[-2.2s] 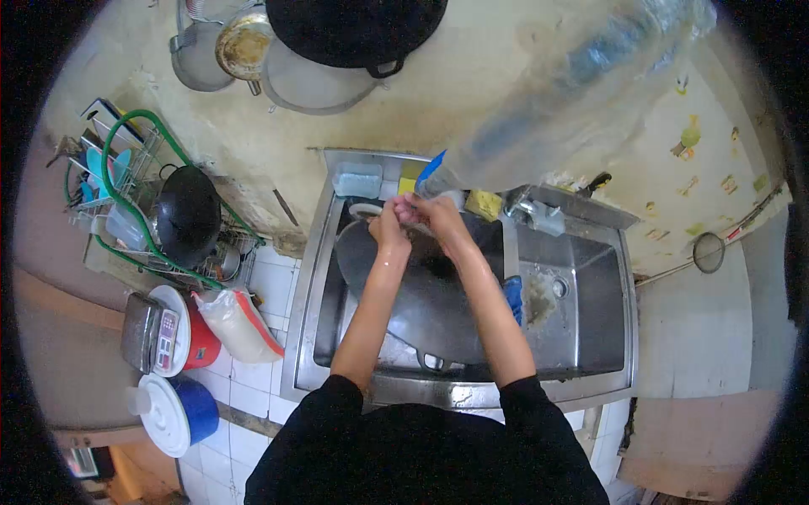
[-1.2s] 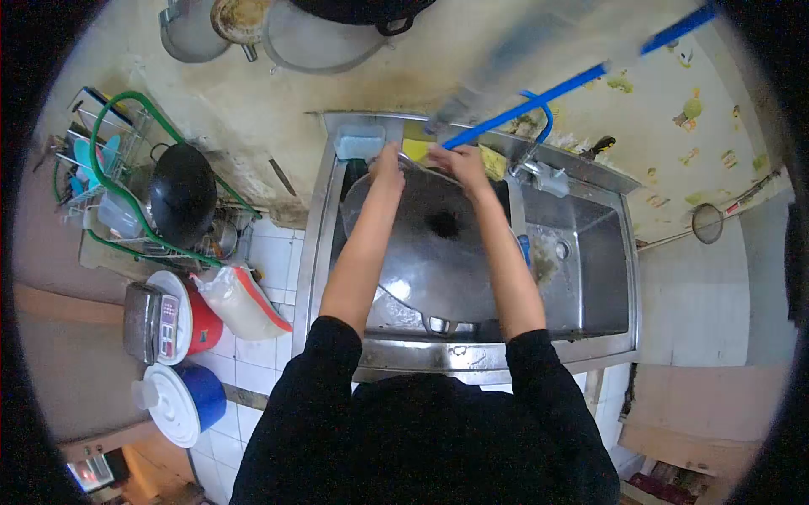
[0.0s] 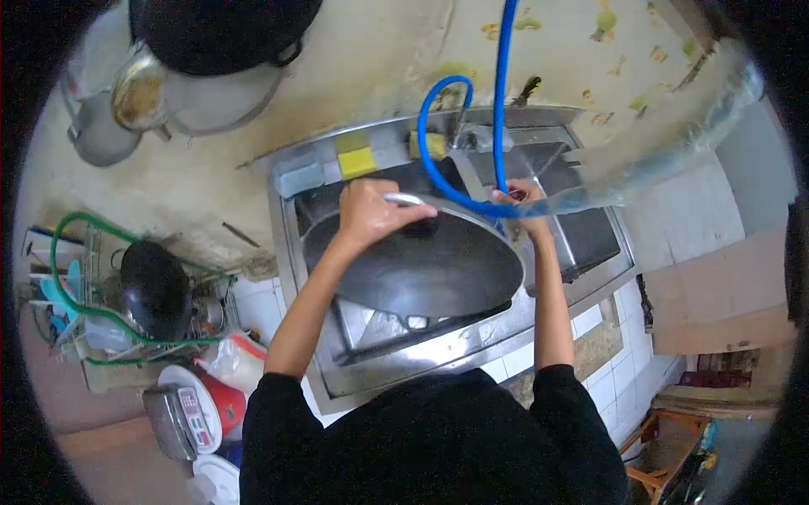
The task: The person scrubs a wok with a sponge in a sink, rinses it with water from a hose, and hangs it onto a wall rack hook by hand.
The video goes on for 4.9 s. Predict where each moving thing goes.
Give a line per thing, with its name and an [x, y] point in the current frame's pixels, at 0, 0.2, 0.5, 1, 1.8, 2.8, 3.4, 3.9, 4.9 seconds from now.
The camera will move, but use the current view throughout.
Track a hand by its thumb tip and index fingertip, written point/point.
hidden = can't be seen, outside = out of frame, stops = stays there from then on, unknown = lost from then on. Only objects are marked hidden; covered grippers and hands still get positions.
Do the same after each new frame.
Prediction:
large metal wok: [415, 259] [449, 262] [513, 259] [497, 245] [520, 238] [499, 204] [424, 221] [477, 270] [482, 276]
blue water hose: [501, 120] [518, 105] [530, 133] [443, 91] [556, 113] [515, 85] stops
left hand: [432, 215]/[391, 213] [479, 227]/[443, 216] [515, 226]/[485, 217] [517, 280]/[485, 288] [511, 279]/[484, 268] [466, 142]/[437, 139] [311, 101]/[269, 160] [206, 307]/[211, 306] [326, 375]/[344, 385]
right hand: [495, 195]/[500, 192] [519, 188]/[522, 182] [518, 188]/[522, 192] [395, 168]/[400, 178] [523, 162]/[517, 167] [510, 171]/[506, 178] [475, 249]/[464, 267] [549, 192]/[549, 196] [510, 158]/[520, 153]

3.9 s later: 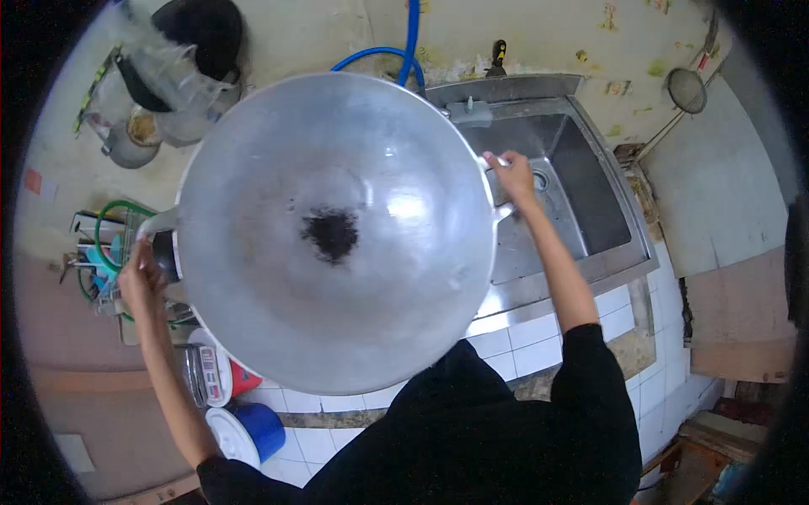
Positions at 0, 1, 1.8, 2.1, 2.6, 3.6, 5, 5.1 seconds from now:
large metal wok: [335, 234] [392, 248] [399, 258] [395, 261] [382, 267] [367, 280] [379, 274] [379, 274]
blue water hose: [412, 38] [412, 38] [412, 38] [412, 38] [340, 123] [287, 145] [443, 184] [480, 157]
left hand: [139, 242]/[146, 244] [242, 316]/[252, 326] [309, 345]/[299, 341] [314, 350]/[301, 344] [316, 359]/[307, 346] [315, 366]/[305, 361] stops
right hand: [485, 156]/[500, 163] [452, 127]/[471, 121] [444, 123]/[447, 119] [437, 129]/[438, 120] [355, 108]/[368, 106] [269, 202]/[275, 210] [443, 248]/[457, 260] [475, 222]/[484, 235]

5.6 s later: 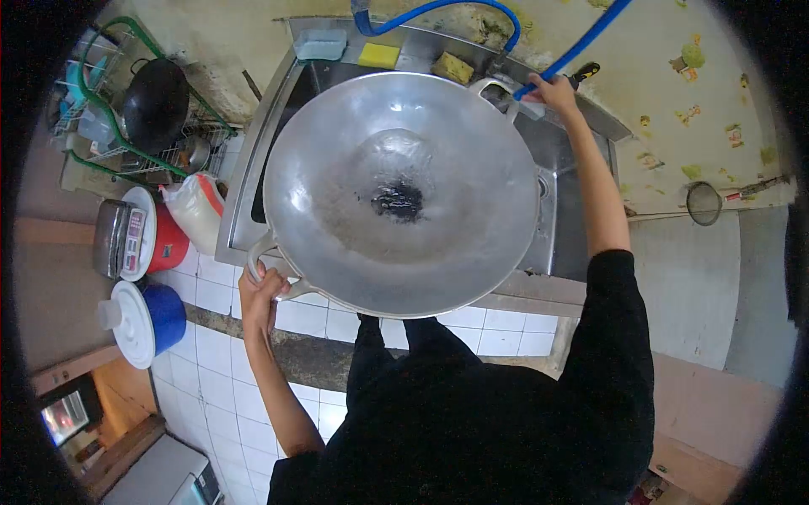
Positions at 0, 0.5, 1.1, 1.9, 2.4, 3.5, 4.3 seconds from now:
large metal wok: [401, 194] [395, 190] [394, 187] [383, 188] [370, 172] [387, 177] [391, 185]
blue water hose: [575, 50] [579, 33] [506, 11] [432, 9] stops
left hand: [281, 275]/[262, 271] [281, 275]/[261, 272] [281, 279]/[262, 273] [281, 277]/[262, 275] [283, 282]/[261, 276] [281, 281]/[260, 274] [183, 207]/[195, 201]
right hand: [529, 77]/[534, 86] [527, 67]/[532, 75] [466, 44]/[472, 52] [425, 144]/[424, 146] [314, 138]/[325, 116] [463, 179]/[454, 165] [488, 106]/[483, 100]

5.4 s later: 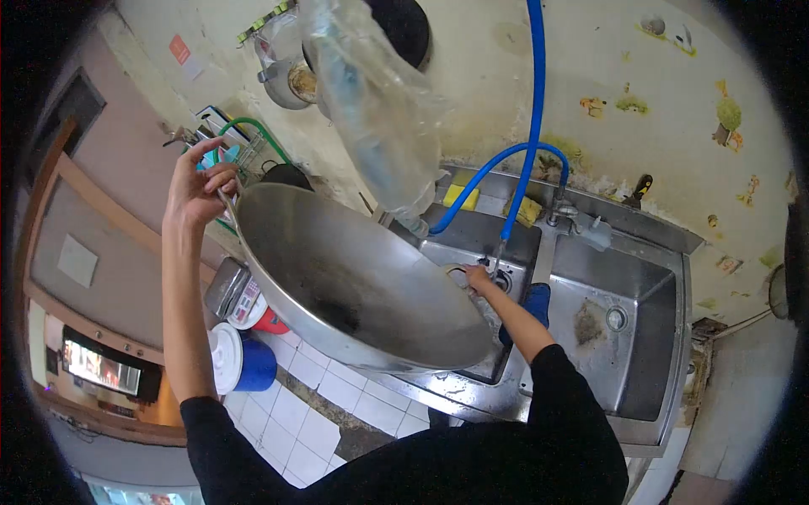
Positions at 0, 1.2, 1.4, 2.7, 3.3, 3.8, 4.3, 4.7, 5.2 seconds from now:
large metal wok: [354, 280] hidden hidden [376, 368] [335, 401] [287, 402] [265, 404] stops
blue water hose: [532, 145] [532, 145] [532, 145] [544, 153] [468, 204] [420, 240] [430, 271] [436, 275] [452, 287]
left hand: [215, 138]/[227, 147] [263, 186]/[258, 209] [269, 201]/[262, 216] [284, 384]/[275, 398] [286, 442]/[281, 449] [289, 446]/[285, 451] [282, 443]/[276, 448] [284, 442]/[283, 444] [284, 437]/[282, 440]
right hand: [462, 270]/[462, 267] [436, 290]/[414, 297] [436, 292]/[416, 299] [499, 219]/[528, 214] [414, 259]/[410, 269] [366, 277]/[363, 285] [349, 310]/[348, 312] [337, 327]/[337, 326] [333, 346]/[333, 345]

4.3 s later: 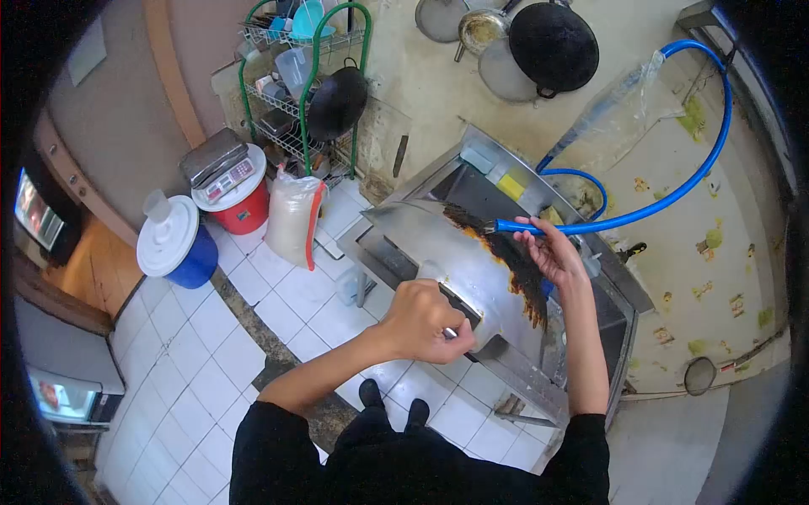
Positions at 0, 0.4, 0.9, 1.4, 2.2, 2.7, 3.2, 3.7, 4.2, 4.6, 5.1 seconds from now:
large metal wok: [468, 268] [460, 266] [461, 264] [484, 277] [520, 305] [511, 303] [491, 310] [454, 316] [442, 319] [450, 315] [427, 323]
blue water hose: [626, 218] [633, 222] [633, 233] [636, 267] [631, 276] [607, 232] [614, 236] [578, 196] [561, 200] [468, 61] [468, 61]
left hand: [464, 324]/[446, 332] [468, 322]/[454, 328] [476, 314]/[461, 321] [472, 314]/[455, 322] [463, 329]/[446, 339] [437, 351]/[425, 357] [408, 381]/[403, 384] [397, 394]/[386, 399] [403, 389]/[388, 394] [400, 389]/[391, 389] [379, 400]/[371, 406]
right hand: [537, 217]/[520, 219] [533, 224]/[517, 225] [541, 236]/[522, 238] [571, 279]/[554, 285] [585, 286]/[573, 289] [557, 234]/[544, 237] [578, 246]/[568, 253] [558, 213]/[550, 218] [536, 214]/[530, 221] [473, 267]/[462, 276] [450, 279]/[447, 285]

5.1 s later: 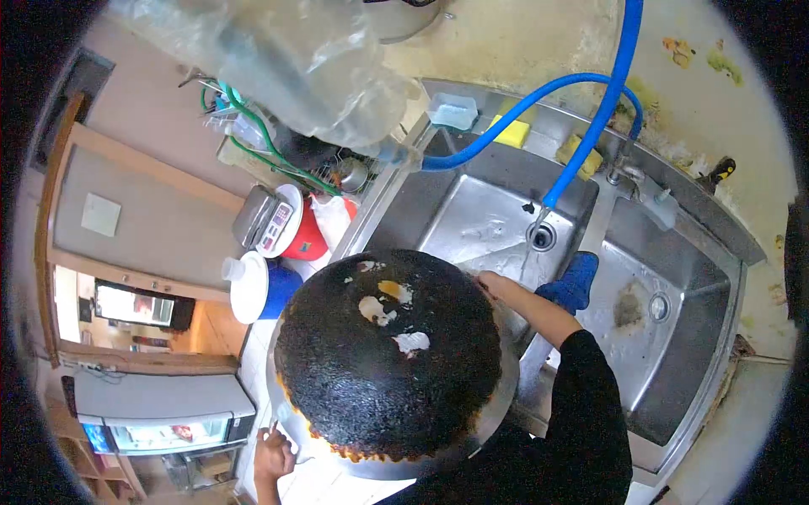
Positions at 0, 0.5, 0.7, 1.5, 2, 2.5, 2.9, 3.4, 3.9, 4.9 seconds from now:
large metal wok: [392, 362] [370, 377] [375, 391] [422, 363] [516, 354] [637, 421] [667, 442] [644, 424] [661, 475] [747, 377]
left hand: [288, 449]/[287, 451] [251, 462]/[250, 461] [239, 460]/[241, 442] [251, 302]/[252, 294] [368, 235]/[369, 223] [535, 260]/[543, 243] [602, 338]/[620, 339] [556, 337]/[568, 330] [714, 401]/[738, 375] [774, 342]/[761, 336]
right hand: [465, 278]/[463, 286] [486, 278]/[484, 279] [514, 290]/[512, 288] [610, 410]/[607, 402] [630, 475]/[631, 467] unknown

